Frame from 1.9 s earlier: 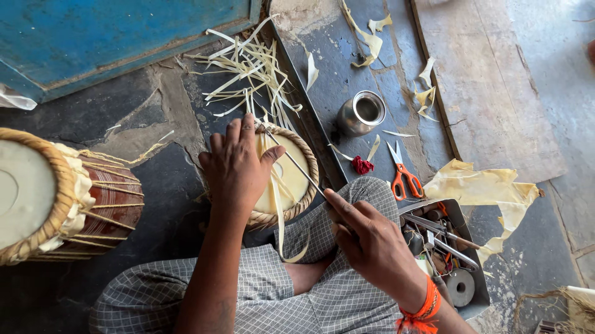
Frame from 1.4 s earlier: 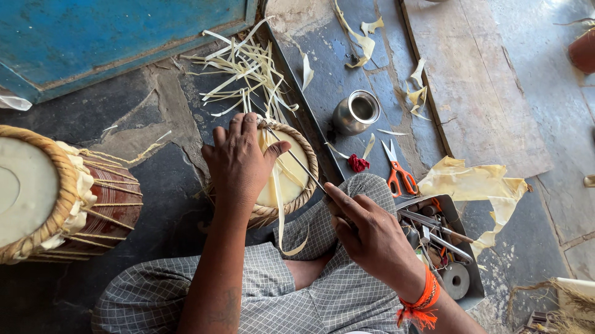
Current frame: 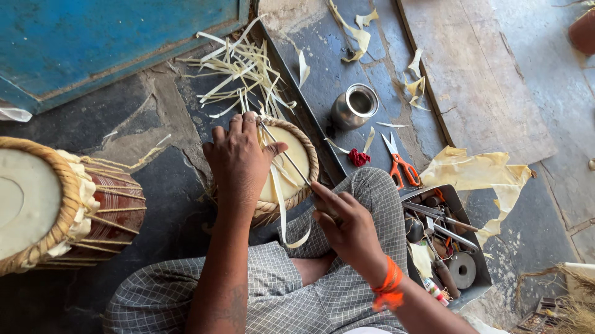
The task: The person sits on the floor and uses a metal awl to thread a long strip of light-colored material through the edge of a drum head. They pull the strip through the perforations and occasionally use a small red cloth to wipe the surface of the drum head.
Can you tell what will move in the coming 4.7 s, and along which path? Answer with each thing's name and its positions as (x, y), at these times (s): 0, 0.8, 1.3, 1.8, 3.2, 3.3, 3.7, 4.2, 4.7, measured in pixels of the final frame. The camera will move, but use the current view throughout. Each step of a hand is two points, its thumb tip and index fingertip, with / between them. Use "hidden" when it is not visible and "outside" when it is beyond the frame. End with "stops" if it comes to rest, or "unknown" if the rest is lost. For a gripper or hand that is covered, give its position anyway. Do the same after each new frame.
small drum with braided rim: (272, 167) (272, 164) (272, 163) (272, 168) (266, 176) (277, 190) (294, 187) (289, 171) (277, 168)
metal awl with wooden handle: (309, 184) (312, 178) (314, 164) (312, 168) (332, 257) (368, 240) (391, 210) (395, 194) (379, 242)
long pale rawhide lacing strip: (281, 199) (283, 195) (281, 196) (279, 198) (234, 210) (246, 215) (281, 136) stops
left hand: (288, 147)/(247, 118) (285, 144)/(240, 111) (283, 146)/(238, 113) (286, 147)/(244, 116) (275, 145)/(265, 127) (300, 166)/(297, 143) (315, 162)/(345, 126) (342, 193)/(322, 189) (284, 198)/(270, 200)
right hand: (314, 214)/(313, 180) (325, 197)/(314, 177) (326, 190)/(326, 165) (335, 181)/(318, 169) (357, 314)/(346, 266) (390, 275)/(375, 234) (415, 245)/(401, 217) (412, 222)/(405, 199) (404, 265)/(394, 237)

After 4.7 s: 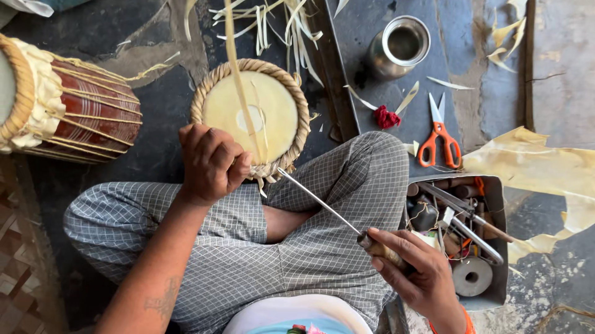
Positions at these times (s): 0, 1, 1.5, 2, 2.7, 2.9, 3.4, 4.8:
small drum with braided rim: (251, 119) (248, 120) (253, 119) (249, 131) (247, 136) (252, 143) (252, 143) (252, 137)
metal awl with wooden handle: (351, 228) (328, 224) (320, 223) (317, 234) (319, 238) (325, 251) (320, 243) (315, 244)
long pale rawhide lacing strip: (236, 79) (236, 79) (236, 79) (293, 209) (276, 230) (290, 233) (285, 231) (234, 137)
left hand: (253, 154)/(239, 152) (265, 170)/(238, 167) (269, 171)/(243, 165) (274, 168)/(266, 163) (254, 160)/(250, 156) (261, 158)/(242, 154) (317, 254)/(304, 253) (266, 175)/(257, 171)
right hand: (374, 261)/(373, 228) (345, 256)/(343, 224) (351, 236)/(325, 225) (344, 202)/(326, 197) (309, 260)/(297, 263) (339, 277)/(323, 264) (321, 257)/(321, 241) (334, 257)/(306, 247)

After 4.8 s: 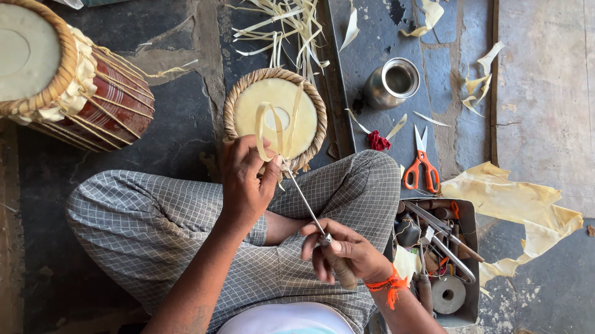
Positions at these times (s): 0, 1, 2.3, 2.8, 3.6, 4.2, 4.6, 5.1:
small drum with braided rim: (275, 121) (274, 121) (263, 113) (267, 115) (269, 114) (271, 118) (267, 123) (259, 119)
metal awl with wooden handle: (319, 227) (333, 277) stops
long pale rawhide lacing strip: (263, 116) (279, 142) (306, 185) (288, 167) (296, 172) (306, 203) (310, 214) (298, 206)
left hand: (280, 159)/(273, 155) (282, 168)/(272, 160) (276, 166)/(270, 156) (278, 164)/(270, 156) (277, 174)/(273, 156) (280, 175)/(275, 158) (276, 162)/(271, 159) (259, 166)/(258, 164)
right hand: (335, 240)/(308, 232) (294, 196)/(300, 180) (291, 187)/(292, 190) (296, 174)/(294, 175) (300, 170)/(295, 185) (338, 216)/(342, 202) (331, 241)/(332, 225) (320, 231)/(319, 221)

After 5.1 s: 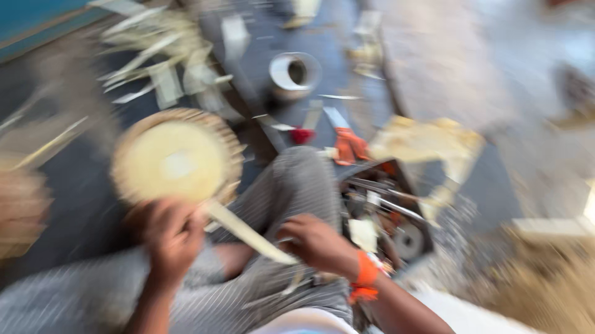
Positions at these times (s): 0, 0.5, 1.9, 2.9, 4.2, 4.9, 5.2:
small drum with braided rim: (177, 167) (181, 166) (190, 158) (183, 155) (175, 152) (195, 172) (202, 174)
metal awl with wooden handle: (307, 283) hidden (311, 159) (335, 214) (291, 239) (290, 259) (290, 259)
long pale rawhide lacing strip: (251, 237) (239, 215) (269, 236) stops
left hand: (197, 211)/(196, 210) (204, 213)/(192, 203) (233, 211)/(219, 200) (229, 209)/(215, 193) (230, 199)/(215, 190) (224, 187)/(206, 171) (234, 195)/(237, 189)
right hand: (282, 249)/(279, 240) (251, 225)/(244, 233) (429, 153)/(381, 148) (394, 248)/(357, 209) (317, 257)/(303, 240) (300, 239)/(284, 233) (279, 198)/(266, 213)

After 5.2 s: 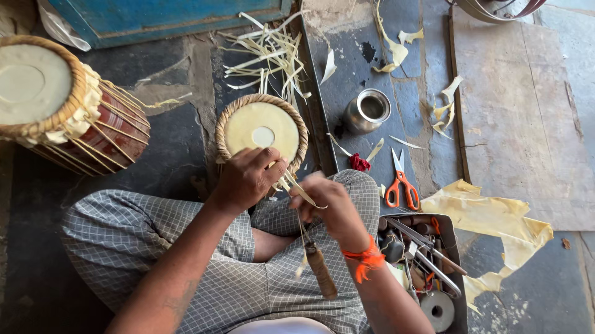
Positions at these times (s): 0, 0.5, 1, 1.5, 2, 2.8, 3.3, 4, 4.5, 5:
metal awl with wooden handle: (309, 244) (309, 244) (309, 244) (302, 241) (298, 239) (297, 237) (299, 236) (301, 239) (293, 237) (288, 234)
long pale rawhide lacing strip: (299, 218) (299, 218) (299, 218) (297, 212) (298, 213) (296, 212) (297, 212) (306, 213) (315, 223) (314, 223)
left hand: (279, 168)/(284, 163) (287, 177)/(275, 173) (272, 157)/(262, 162) (275, 154)/(261, 161) (276, 162)/(266, 158) (276, 160)/(264, 166) (277, 158)/(264, 164) (271, 161)/(260, 155) (272, 160)/(260, 162) (274, 161)/(263, 165)
right hand: (315, 182)/(299, 195) (318, 198)/(308, 195) (316, 220)/(316, 212) (294, 249)/(285, 242) (294, 248)/(285, 248) (294, 244)/(284, 241) (304, 232)/(293, 223) (302, 184)/(304, 190) (286, 246)/(279, 243) (279, 243)/(273, 240)

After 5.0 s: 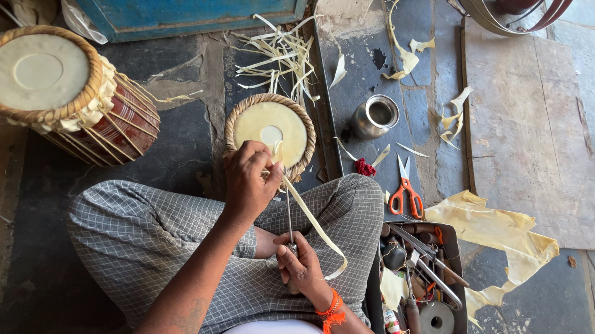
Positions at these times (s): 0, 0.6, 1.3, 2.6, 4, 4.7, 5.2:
small drum with braided rim: (270, 138) (271, 141) (272, 146) (271, 142) (268, 139) (275, 137) (270, 113)
metal awl with wooden handle: (291, 238) (305, 248) (329, 303) (329, 303) (329, 303) (329, 303) (334, 270)
long pale rawhide lacing strip: (318, 228) (309, 216) (292, 227) (279, 236) (286, 233) (301, 205) (337, 139)
left hand: (282, 165)/(270, 168) (293, 177)/(285, 171) (273, 197)/(275, 180) (270, 192)/(275, 172) (274, 174)/(267, 175) (275, 187)/(272, 178) (279, 100)/(275, 92)
right hand: (282, 247)/(276, 244) (301, 270)/(299, 245) (307, 199)/(299, 200) (278, 222)/(286, 219) (331, 252)/(333, 231) (336, 206)/(326, 210) (346, 300)/(339, 288)

